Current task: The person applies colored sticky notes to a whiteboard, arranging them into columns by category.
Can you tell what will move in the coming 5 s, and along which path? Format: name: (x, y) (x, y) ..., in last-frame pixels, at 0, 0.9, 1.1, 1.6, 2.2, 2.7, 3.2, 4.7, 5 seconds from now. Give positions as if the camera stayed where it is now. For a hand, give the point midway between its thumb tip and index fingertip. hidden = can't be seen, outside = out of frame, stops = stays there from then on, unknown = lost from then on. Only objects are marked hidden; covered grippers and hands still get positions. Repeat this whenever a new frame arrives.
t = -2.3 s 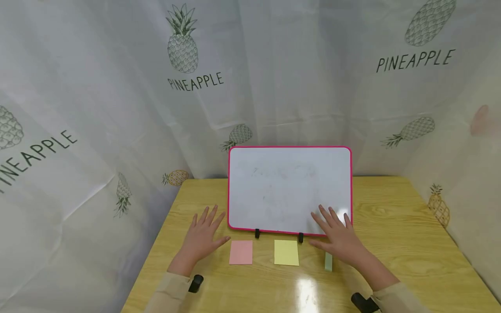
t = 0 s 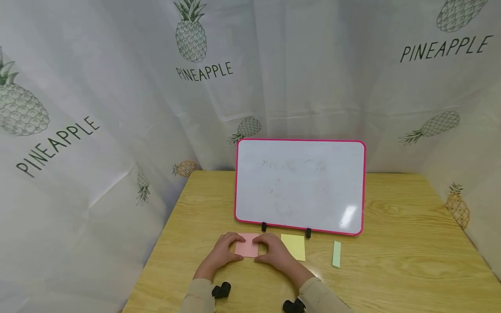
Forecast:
pink sticky note: (247, 245) (247, 245) (247, 245) (247, 245) (247, 244) (249, 245) (250, 243) (255, 238) (254, 238)
pink sticky note pad: (247, 245) (247, 245) (247, 245) (247, 245) (247, 245) (249, 247) (249, 248) (256, 251) (254, 252)
left hand: (245, 253) (243, 251) (243, 252) (243, 253) (245, 255) (251, 259) (251, 257) (248, 243) (248, 243)
right hand: (254, 255) (252, 253) (251, 253) (252, 254) (252, 254) (253, 254) (253, 256) (263, 245) (263, 245)

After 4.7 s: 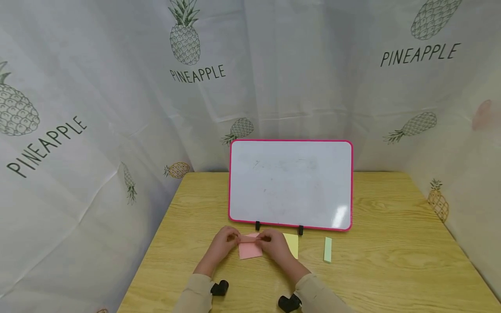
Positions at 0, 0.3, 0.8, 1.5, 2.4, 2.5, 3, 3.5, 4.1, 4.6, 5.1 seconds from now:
pink sticky note: (248, 239) (247, 240) (248, 238) (249, 236) (250, 231) (250, 230) (254, 222) (256, 214) (253, 204) (250, 184) (247, 169)
left hand: (242, 242) (241, 243) (241, 244) (241, 244) (241, 244) (241, 243) (241, 242) (241, 229) (245, 207) (241, 192) (240, 176)
right hand: (256, 244) (256, 244) (258, 241) (259, 237) (261, 234) (262, 233) (266, 226) (267, 217) (263, 207) (258, 195) (257, 175)

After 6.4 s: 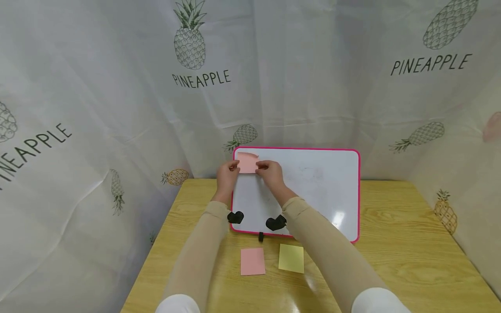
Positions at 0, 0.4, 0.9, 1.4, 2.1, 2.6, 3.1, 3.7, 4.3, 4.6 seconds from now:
left hand: (240, 165) (240, 162) (243, 164) (243, 165) (243, 165) (243, 166) (242, 165) (242, 168) (239, 181) (242, 193)
right hand: (257, 168) (257, 168) (256, 168) (256, 168) (249, 168) (249, 169) (254, 170) (257, 173) (256, 186) (254, 198)

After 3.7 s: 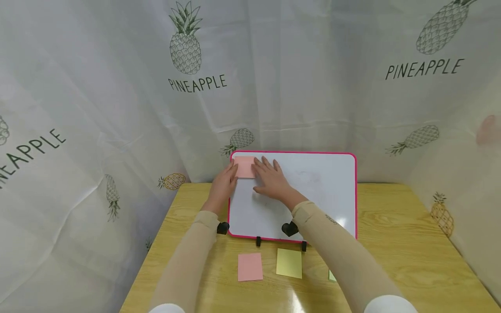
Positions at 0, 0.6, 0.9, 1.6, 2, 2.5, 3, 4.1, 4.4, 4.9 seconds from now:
left hand: (238, 171) (236, 186) (239, 197) (243, 231) (247, 247) (251, 267) (252, 277) (253, 278) (253, 275) (252, 272)
right hand: (254, 177) (253, 190) (251, 202) (253, 235) (254, 254) (255, 267) (255, 278) (255, 278) stops

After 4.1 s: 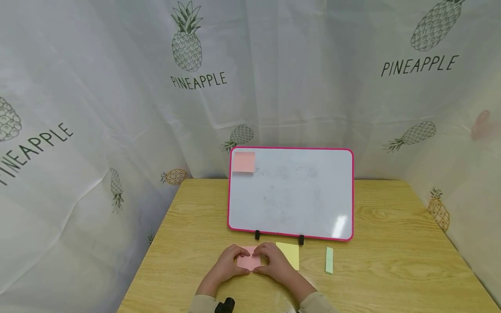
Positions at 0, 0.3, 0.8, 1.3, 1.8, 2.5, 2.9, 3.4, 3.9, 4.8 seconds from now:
pink sticky note: (249, 259) (249, 258) (248, 257) (249, 254) (249, 250) (250, 247) (252, 246) (255, 242) stops
left hand: (251, 269) (251, 266) (250, 263) (249, 260) stops
right hand: (253, 268) (253, 268) (255, 266) (258, 260) (258, 256) (261, 253) (264, 251) (267, 249) stops

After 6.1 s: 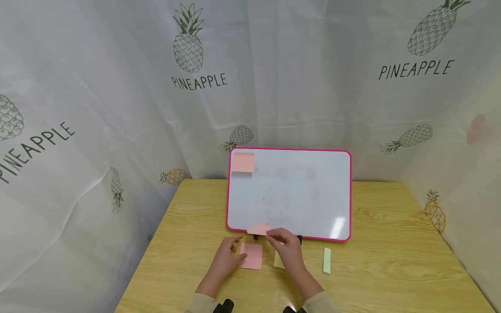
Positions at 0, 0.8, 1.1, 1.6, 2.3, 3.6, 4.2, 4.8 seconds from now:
pink sticky note: (258, 230) (253, 217) (250, 210) (246, 197) (243, 187) (243, 188) (241, 187) (239, 187)
left hand: (246, 249) (244, 221) (242, 215) (238, 201) (234, 190) stops
right hand: (268, 240) (261, 229) (256, 223) (254, 210) (249, 198) (248, 198) (246, 196) (242, 196)

